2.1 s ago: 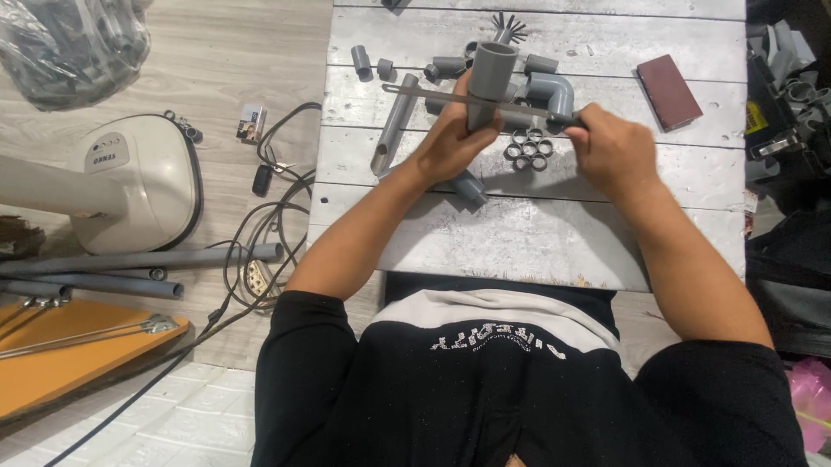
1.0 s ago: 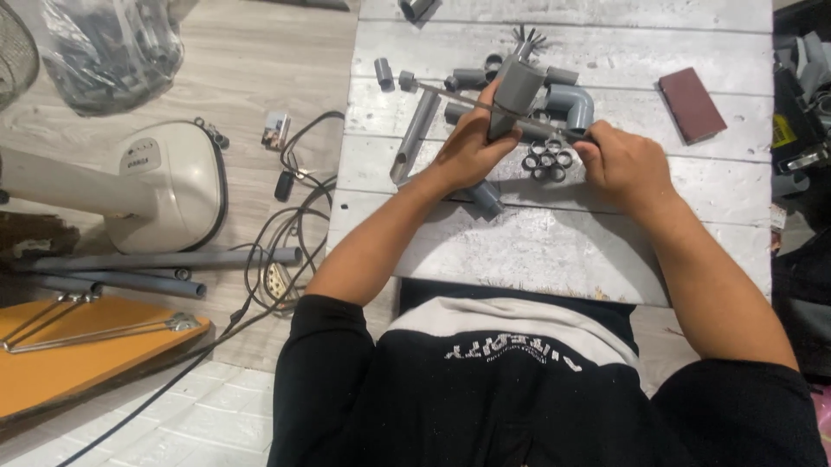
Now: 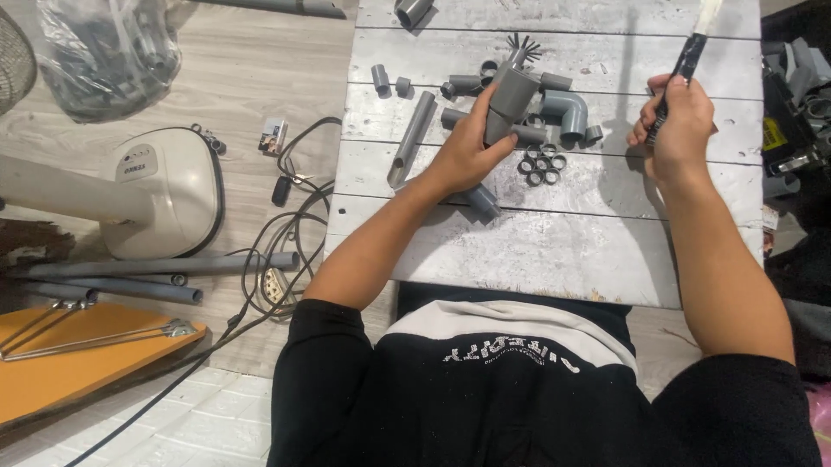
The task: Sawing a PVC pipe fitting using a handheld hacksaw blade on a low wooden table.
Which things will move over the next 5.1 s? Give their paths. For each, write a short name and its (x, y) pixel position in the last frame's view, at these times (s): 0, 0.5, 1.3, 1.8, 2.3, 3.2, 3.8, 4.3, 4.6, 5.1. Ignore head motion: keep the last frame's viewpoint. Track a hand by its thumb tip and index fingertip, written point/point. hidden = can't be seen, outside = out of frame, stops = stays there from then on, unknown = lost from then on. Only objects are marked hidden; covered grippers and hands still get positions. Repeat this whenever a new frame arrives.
gray PVC reducer fitting: (508, 106) (504, 106) (503, 104) (500, 103) (502, 102) (505, 104) (503, 101) (495, 96) stops
hacksaw blade with black handle: (691, 52) (704, 48) (586, 96) (511, 129) (514, 125) (513, 123) (512, 119) stops
left hand: (510, 142)/(500, 83) (505, 142)/(503, 69) (506, 137)/(500, 69) (506, 135)/(498, 70) (509, 138)/(495, 68) (515, 137)/(507, 83) (514, 137)/(502, 81) (508, 129)/(493, 79) stops
right hand: (682, 77)/(656, 82) (683, 77)/(667, 74) (612, 126)/(609, 132) (578, 147)/(579, 147) (573, 146)/(576, 143) (571, 143)/(582, 142) (574, 142)/(583, 144) (577, 141)/(586, 145) stops

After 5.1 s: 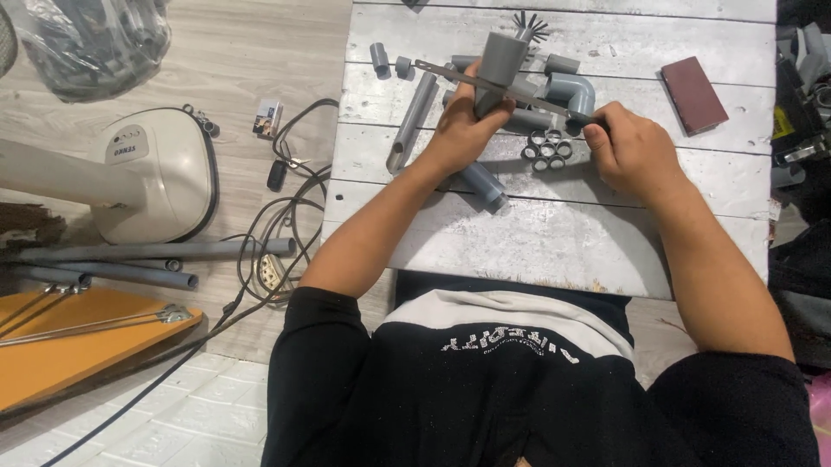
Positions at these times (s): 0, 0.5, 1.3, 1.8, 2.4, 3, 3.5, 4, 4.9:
gray PVC reducer fitting: (497, 73) (500, 76) (490, 64) (495, 71) (504, 78) (506, 78) (507, 78) (513, 81) (499, 74)
left hand: (510, 109)/(492, 56) (509, 117)/(496, 58) (505, 102)/(486, 48) (507, 110)/(493, 52) (514, 119)/(501, 53) (515, 120)/(509, 61) (512, 119)/(504, 54) (515, 123)/(510, 59) (511, 108)/(497, 52)

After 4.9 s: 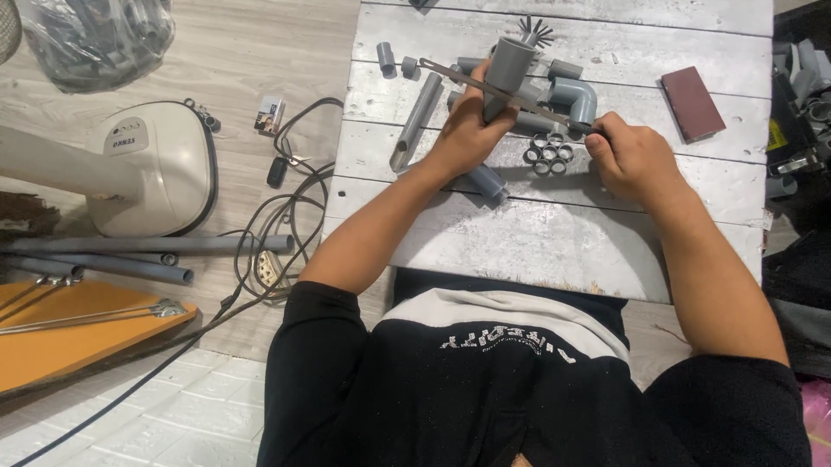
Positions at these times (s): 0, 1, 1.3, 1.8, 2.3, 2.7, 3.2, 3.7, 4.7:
gray PVC reducer fitting: (504, 78) (526, 96) (501, 73) (510, 80) (512, 88) (526, 99) (539, 110) (518, 95) (521, 94)
hacksaw blade with black handle: (523, 104) (513, 114) (527, 97) (521, 99) (526, 114) (512, 118) (508, 126) (518, 115) (519, 116)
left hand: (515, 112)/(503, 56) (527, 134)/(531, 75) (514, 107)/(496, 53) (522, 113)/(510, 56) (524, 124)/(520, 66) (526, 133)/(529, 74) (534, 148)/(536, 86) (528, 134)/(529, 97) (525, 131)/(520, 66)
right hand: (588, 135)/(595, 134) (580, 141)/(587, 141) (595, 129)/(601, 133) (589, 132)/(596, 130) (581, 136)/(584, 135) (576, 143)/(576, 136) (572, 148)/(577, 138) (583, 138)/(592, 140) (581, 139)/(594, 139)

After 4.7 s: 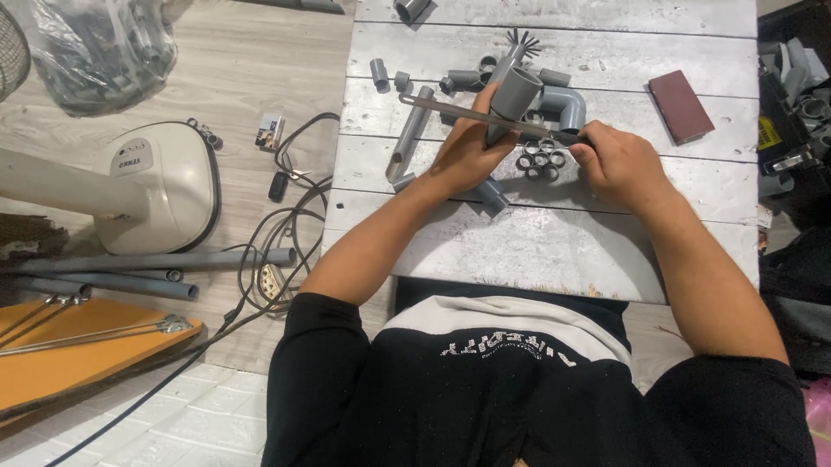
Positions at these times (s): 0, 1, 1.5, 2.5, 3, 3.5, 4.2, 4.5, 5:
gray PVC reducer fitting: (510, 104) (391, 42) (382, 65) (404, 66) (417, 68) (438, 70) (448, 65) (450, 68) (464, 69)
hacksaw blade with black handle: (510, 125) (676, 64) (685, 52) (651, 57) (639, 61) (629, 66) (607, 63) (559, 72) (527, 104)
left hand: (516, 139)/(508, 77) (354, 46)/(395, 44) (351, 41)/(386, 40) (366, 39)/(412, 50) (385, 40)/(427, 49) (452, 77)/(442, 51) (465, 83)/(452, 63) (474, 96)/(458, 66) (483, 103)/(470, 62)
right hand: (571, 145)/(584, 145) (688, 85)/(674, 110) (692, 80)/(678, 102) (665, 86)/(653, 99) (656, 89)/(650, 114) (648, 92)/(644, 114) (638, 100)/(639, 122) (614, 115)/(619, 127) (588, 133)/(593, 139)

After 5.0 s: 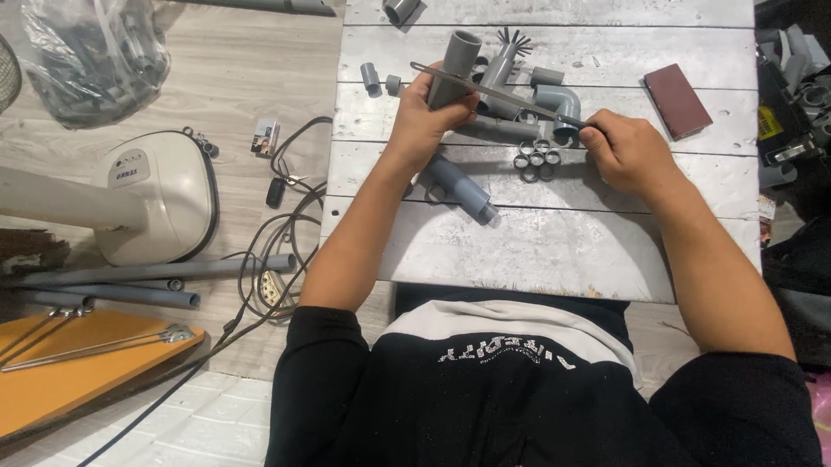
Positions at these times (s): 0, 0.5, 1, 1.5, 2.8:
gray PVC reducer fitting: (453, 70) (455, 73) (455, 78) (478, 95) (474, 91)
hacksaw blade with black handle: (519, 102) (520, 105) (523, 104) (533, 114) (516, 110)
left hand: (474, 103)/(459, 63) (479, 112)/(467, 71) (483, 104)/(471, 86) (494, 126)/(487, 105) (487, 133)/(496, 99)

